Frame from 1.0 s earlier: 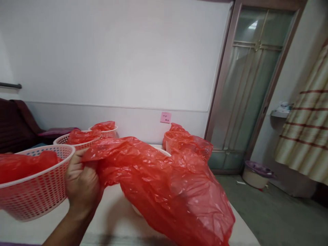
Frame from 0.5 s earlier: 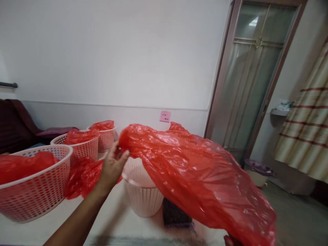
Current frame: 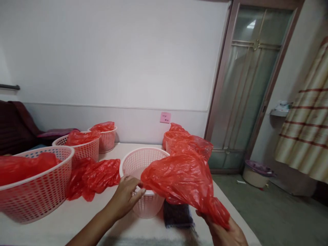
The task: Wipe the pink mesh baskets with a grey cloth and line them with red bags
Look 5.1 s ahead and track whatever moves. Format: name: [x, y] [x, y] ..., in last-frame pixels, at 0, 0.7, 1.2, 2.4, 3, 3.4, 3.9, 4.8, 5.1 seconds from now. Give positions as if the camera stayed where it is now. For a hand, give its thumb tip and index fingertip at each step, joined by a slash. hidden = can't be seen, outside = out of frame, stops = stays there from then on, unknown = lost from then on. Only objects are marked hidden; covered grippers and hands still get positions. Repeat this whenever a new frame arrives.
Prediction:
red plastic bag: [182, 181] [153, 172] [156, 168] [150, 168] [152, 172] [147, 179] [146, 192] [139, 189] [138, 193]
pink mesh basket: [143, 181] [144, 184] [144, 187] [146, 185] [149, 183] [148, 181] [147, 186] [150, 183] [148, 184]
left hand: [145, 189]/[145, 188] [141, 196]/[143, 189] [142, 172]/[139, 153] [139, 175]/[141, 177] [144, 180]/[141, 166] [135, 172]/[132, 177] [141, 184]/[141, 183] [157, 175]/[156, 171] unknown
right hand: [204, 209]/[200, 199] [166, 197]/[162, 200] [165, 179]/[155, 178] [168, 165]/[162, 164] [168, 179]/[162, 177] [164, 190]/[162, 190] [156, 213]/[155, 214] [156, 214]/[155, 219] [151, 227]/[155, 228]

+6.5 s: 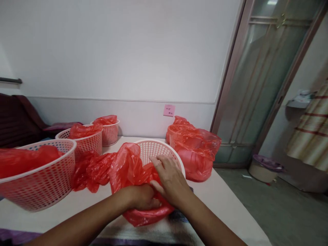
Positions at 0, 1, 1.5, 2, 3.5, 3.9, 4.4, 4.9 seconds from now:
red plastic bag: [138, 179] [140, 180] [138, 178] [145, 173] [143, 173] [138, 174] [128, 176] [128, 176]
pink mesh basket: [153, 176] [145, 189] [145, 185] [150, 181] [148, 187] [138, 184] [128, 188] [126, 190]
left hand: [162, 204]/[160, 199] [137, 195]/[136, 196] [138, 202]/[135, 202] [141, 195]/[139, 191] [146, 185]/[147, 188] [157, 226]/[155, 207] [147, 203]/[155, 201] [147, 197]/[157, 192]
right hand: [155, 179]/[151, 158] [174, 164]/[172, 158] [171, 162]/[169, 156] [175, 161]/[172, 156] [175, 158]/[170, 158] [163, 161]/[163, 161] [167, 159]/[169, 163] [156, 161]/[157, 156]

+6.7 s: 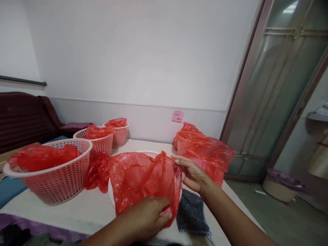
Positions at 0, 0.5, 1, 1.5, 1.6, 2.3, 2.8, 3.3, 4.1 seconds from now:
red plastic bag: [146, 183] [141, 181] [142, 181] [141, 201] [141, 203] [140, 205] [138, 202] [140, 201] [143, 199]
pink mesh basket: [145, 195] [142, 195] [140, 200] [143, 201] [143, 201] [142, 201] [141, 202] [142, 203] [147, 206]
left hand: [170, 213]/[167, 219] [165, 193]/[167, 199] [151, 183]/[153, 183] [161, 170]/[157, 167] [160, 171]/[157, 170] [157, 165]/[155, 165] [149, 154]/[147, 153] [142, 155]/[139, 154] [148, 151]/[143, 151]
right hand: [175, 162]/[173, 157] [175, 169]/[172, 164] [175, 172]/[172, 167] [177, 179]/[173, 174] [178, 179]/[174, 174] [177, 179]/[172, 173] [179, 180]/[175, 181] [178, 176]/[179, 179] [177, 163]/[178, 170]

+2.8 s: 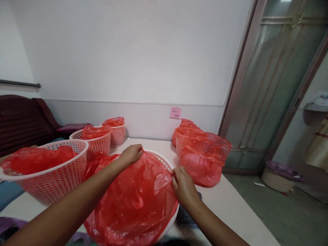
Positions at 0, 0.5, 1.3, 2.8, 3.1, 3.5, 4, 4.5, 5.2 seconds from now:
red plastic bag: [134, 200] [136, 198] [139, 197] [144, 191] [147, 187] [148, 173] stops
pink mesh basket: [137, 200] [139, 200] [143, 203] [149, 200] [151, 196] [148, 189] [145, 188] stops
left hand: [145, 152]/[143, 150] [139, 153]/[136, 152] [143, 148]/[139, 149] unknown
right hand: [175, 176]/[172, 177] [174, 172]/[175, 175] [173, 160]/[174, 167] [176, 162]/[175, 165] [177, 163]/[177, 166] [175, 164]/[175, 164] [173, 167]/[173, 166] [173, 169]/[174, 169] [174, 171]/[174, 169]

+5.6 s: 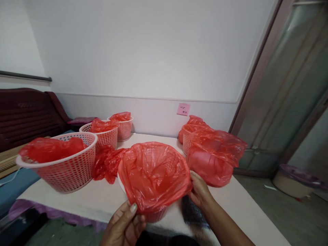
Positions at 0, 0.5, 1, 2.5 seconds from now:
red plastic bag: [155, 175] [154, 173] [156, 173] [160, 201]
pink mesh basket: [154, 183] [153, 183] [154, 183] [160, 204]
left hand: [139, 203]/[135, 199] [134, 198]/[132, 195] [131, 199]/[133, 190] [114, 194]/[115, 203]
right hand: [183, 171]/[184, 172] [183, 172]/[185, 177] [183, 169]/[186, 166] [197, 192]/[195, 184]

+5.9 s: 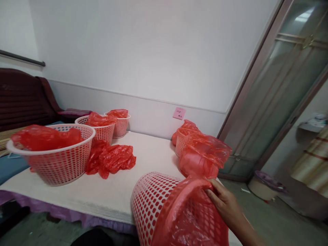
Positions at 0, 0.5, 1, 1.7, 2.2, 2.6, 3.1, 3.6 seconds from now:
red plastic bag: [192, 217] [172, 207] [170, 205] [157, 162] [163, 164] [164, 166] [162, 167] [161, 165]
pink mesh basket: [177, 212] [172, 209] [170, 209] [157, 176] [161, 177] stops
right hand: [205, 187]/[203, 189] [194, 175]/[195, 175] [181, 160]/[181, 162] [184, 166]/[185, 165] [191, 177]/[190, 176] [188, 185]/[189, 179] [198, 169]/[198, 172] [190, 171]/[193, 174]

